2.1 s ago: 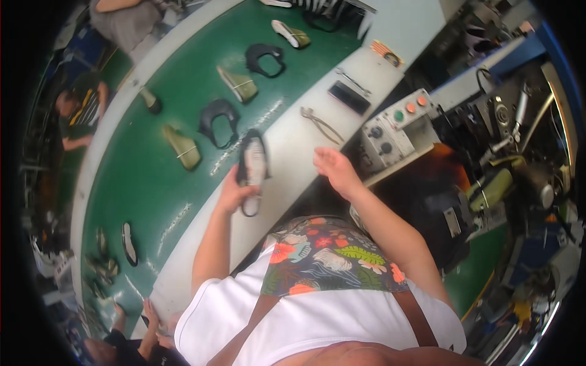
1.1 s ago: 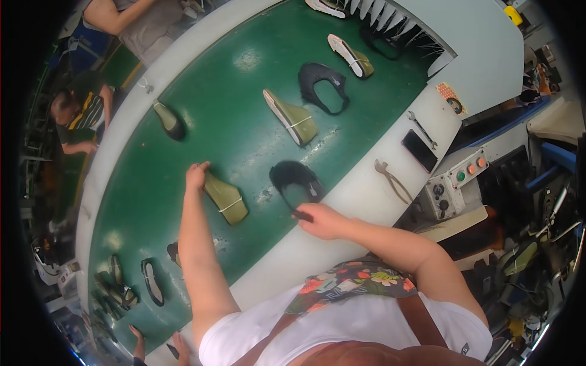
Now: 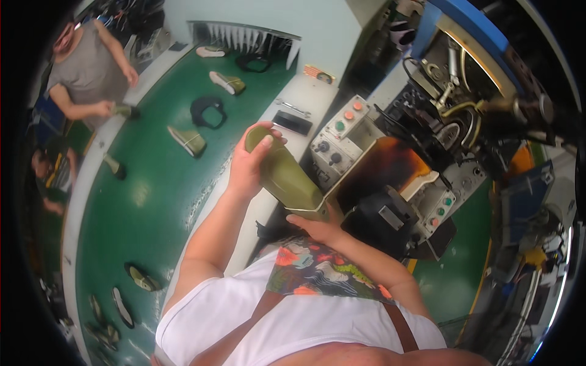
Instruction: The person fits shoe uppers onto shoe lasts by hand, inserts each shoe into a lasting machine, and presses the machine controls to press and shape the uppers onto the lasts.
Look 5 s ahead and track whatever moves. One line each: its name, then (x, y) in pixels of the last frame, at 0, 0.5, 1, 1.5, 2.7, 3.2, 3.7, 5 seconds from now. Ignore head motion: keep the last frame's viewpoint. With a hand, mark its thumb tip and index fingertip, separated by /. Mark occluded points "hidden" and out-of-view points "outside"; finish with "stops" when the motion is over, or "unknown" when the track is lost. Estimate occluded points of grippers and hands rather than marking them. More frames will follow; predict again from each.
green shoe last: (286, 176) (284, 152) (317, 181) (320, 172) (415, 245) (377, 224) (388, 200) (402, 160)
black shoe upper: (252, 189) (281, 179) (289, 159) (300, 138) (435, 241) (403, 185) (422, 167) (431, 142)
left hand: (269, 140)/(271, 123) (254, 113)/(252, 105) (289, 132)/(294, 121) (281, 118)/(279, 119) (448, 219)/(453, 203) (423, 173)/(416, 171) (415, 164)/(411, 169) (422, 143)/(421, 144)
right hand: (289, 220)/(297, 193) (361, 182)/(355, 199) (347, 186)/(329, 179) (361, 187)/(346, 175) (428, 205)/(415, 194) (410, 200)/(406, 190) (436, 185)/(427, 180) (437, 151)/(431, 153)

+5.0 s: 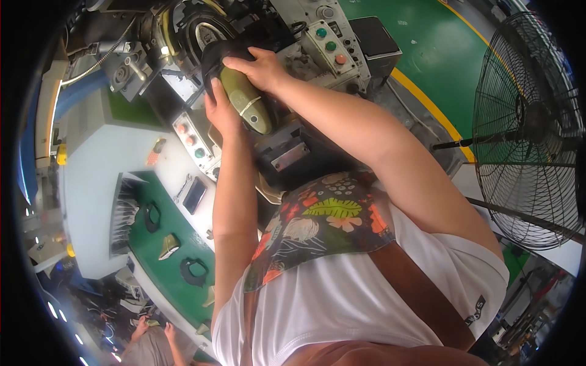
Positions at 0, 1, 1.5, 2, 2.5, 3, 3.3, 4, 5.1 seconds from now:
green shoe last: (244, 93) (222, 77) (213, 67) (211, 65) (211, 66) (216, 68) (215, 66) (218, 68) (221, 69)
black shoe upper: (224, 57) (196, 42) (189, 33) (188, 32) (192, 29) (196, 32) (193, 30) (199, 33) (200, 32)
left hand: (215, 81)/(221, 77) (200, 75)/(211, 80) (195, 60)/(206, 66) (196, 58)/(207, 65) (200, 69)/(210, 70) (206, 73)/(216, 66) (204, 71)/(212, 69) (204, 73)/(212, 70) (206, 73)/(218, 69)
right hand: (226, 62)/(237, 61) (227, 42)/(231, 52) (220, 30)/(228, 40) (214, 27)/(227, 37) (231, 34)/(228, 47) (241, 42)/(237, 51) (244, 38)/(241, 47) (247, 40)/(243, 46) (251, 44)/(249, 54)

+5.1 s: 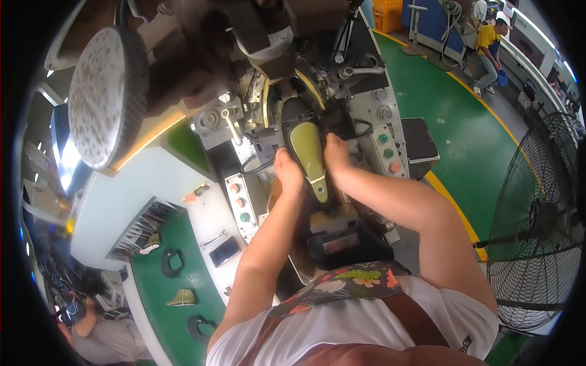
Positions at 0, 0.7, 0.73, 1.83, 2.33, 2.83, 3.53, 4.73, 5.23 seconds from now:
black shoe on green last: hidden hidden hidden hidden hidden hidden (303, 280) (277, 300) (281, 320)
left hand: (282, 148)/(294, 148) (269, 238)/(244, 240) (273, 242)/(249, 244) (264, 201)/(242, 189) (316, 262)/(312, 245) (323, 270)/(328, 258) (333, 297)/(290, 283) (276, 312)/(291, 303) (281, 320)/(293, 312)
right hand: (330, 136)/(323, 143) (354, 168)/(349, 167) (355, 170)/(351, 169) (328, 352)/(317, 330) outside/(246, 336) (317, 284)/(317, 277) (291, 260)/(286, 277) (271, 285)/(259, 279) (263, 320)/(251, 312)

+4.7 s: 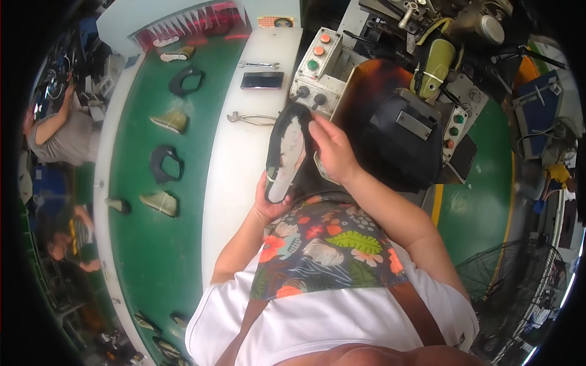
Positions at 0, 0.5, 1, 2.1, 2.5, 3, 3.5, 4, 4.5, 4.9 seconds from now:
black shoe on green last: (287, 151) (272, 175) (174, 242) (171, 271) stops
green shoe last: (160, 202) (160, 202) (160, 202) (169, 202) (209, 144) (319, 116) (312, 113) (311, 130) (374, 170) (433, 177)
black shoe upper: (166, 164) (166, 164) (166, 164) (179, 169) (189, 151) (285, 96) (282, 82) (292, 86) (368, 115) (449, 174)
left hand: (265, 167)/(289, 168) (263, 180)/(282, 179) (176, 257)/(178, 255) (155, 194)/(152, 191) (177, 125)/(180, 117) (272, 71)/(276, 57) (261, 62)/(260, 67) (278, 61)/(278, 70) (378, 78)/(372, 87) (460, 144)/(456, 131)
right hand: (313, 123)/(301, 112) (274, 152)/(268, 135) (237, 184)/(238, 180) (193, 160)/(198, 167) (254, 133)/(244, 142) (340, 123)/(323, 117) (348, 122)/(332, 110) (343, 138)/(330, 127) (382, 123)/(371, 104) (450, 156)/(431, 148)

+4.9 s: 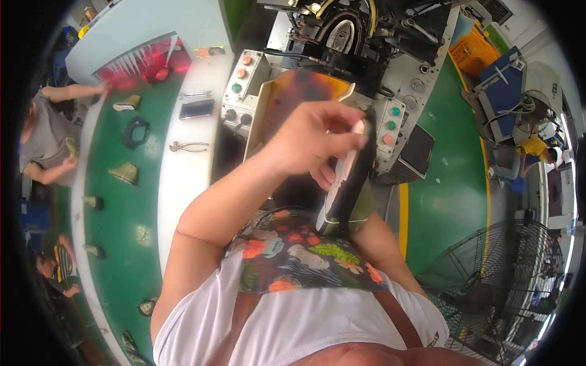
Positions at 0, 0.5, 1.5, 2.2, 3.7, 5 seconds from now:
green shoe last: (348, 181) (306, 169) (323, 87) (320, 93) (335, 66) (329, 67)
black shoe upper: (359, 174) (309, 109) (339, 50) (336, 59) (346, 25) (348, 32)
left hand: (360, 135)/(361, 122) (320, 84)/(322, 87) (328, 51)/(317, 56) (324, 59)/(322, 62) (333, 31)/(332, 41) (317, 44)/(316, 49)
right hand: (371, 152)/(340, 149) (322, 129)/(324, 111) (347, 55)/(344, 62) (342, 63)/(341, 66) (359, 35)/(348, 45) (354, 60)/(347, 60)

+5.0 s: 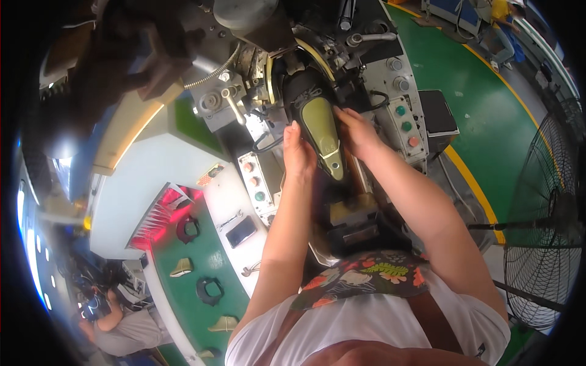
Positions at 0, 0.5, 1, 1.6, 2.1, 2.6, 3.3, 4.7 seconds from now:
left hand: (295, 122)/(297, 127) (293, 127)/(302, 127) (292, 125)/(300, 128) (291, 126)/(300, 129) (289, 125)/(301, 127) (290, 124)/(302, 129) (291, 128)/(307, 121) (301, 233)/(278, 223)
right hand: (336, 109)/(330, 114) (342, 110)/(335, 116) (342, 109)/(336, 116) (341, 110)/(336, 119) (338, 109)/(333, 118) (339, 108)/(330, 116) (335, 110)/(328, 119) (352, 167)/(356, 159)

